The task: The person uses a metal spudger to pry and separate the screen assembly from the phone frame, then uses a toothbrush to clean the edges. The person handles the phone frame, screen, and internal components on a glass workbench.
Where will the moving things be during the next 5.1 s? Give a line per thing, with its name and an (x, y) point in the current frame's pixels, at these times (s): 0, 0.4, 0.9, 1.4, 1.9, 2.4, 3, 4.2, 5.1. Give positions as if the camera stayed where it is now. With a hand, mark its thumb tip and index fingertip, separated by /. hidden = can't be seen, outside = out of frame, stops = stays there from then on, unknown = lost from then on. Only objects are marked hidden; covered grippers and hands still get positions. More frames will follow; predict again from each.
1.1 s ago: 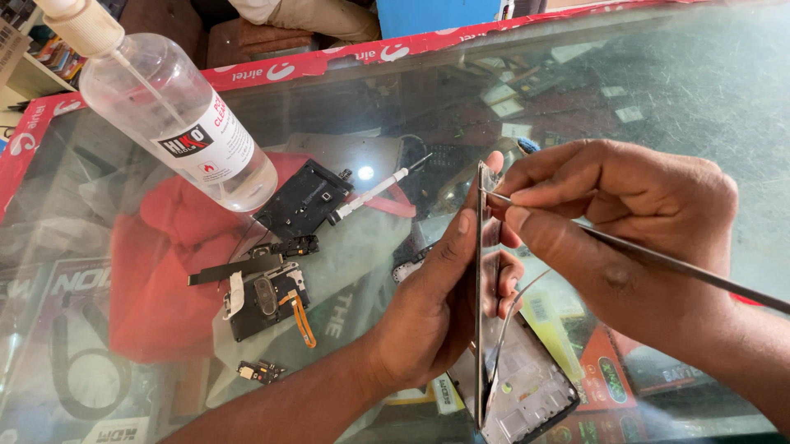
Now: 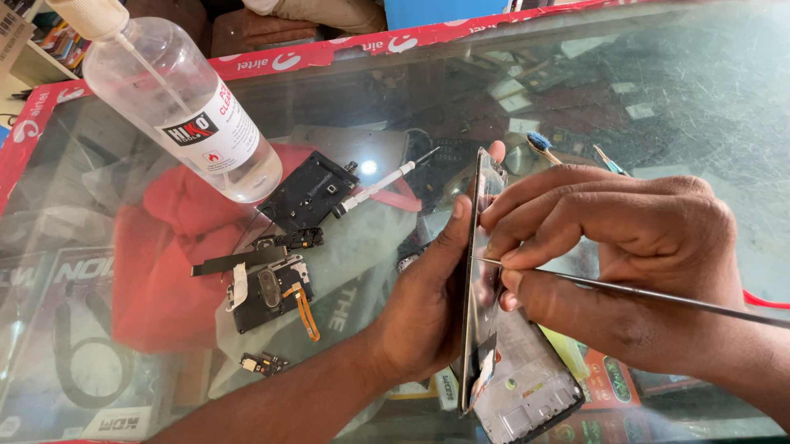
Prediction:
phone screen assembly: (483, 279) (480, 278) (478, 276) (481, 276) (484, 280) (475, 284) (475, 294) (473, 309) (465, 297)
flat metal spudger: (642, 292) (637, 294) (630, 303) (636, 285) (651, 239) (577, 277) (560, 286) stops
cream toothbrush with blue bristles: (555, 160) (555, 160) (555, 160) (555, 160) (555, 160) (555, 160) (588, 212) (501, 319) (495, 403)
left hand: (455, 199)/(525, 219) (451, 200)/(520, 207) (446, 203)/(511, 213) (453, 190)/(524, 202) (453, 201)/(505, 179) (432, 203)/(483, 156) (424, 203)/(473, 152) (421, 208)/(468, 146) (408, 203)/(468, 142)
right hand: (522, 280)/(531, 271) (517, 280)/(524, 273) (511, 283)/(522, 275) (511, 279)/(518, 268) (542, 223)/(547, 204) (595, 298)/(588, 257) (607, 249)/(617, 209) (527, 399)/(533, 335) (500, 434)/(501, 371)

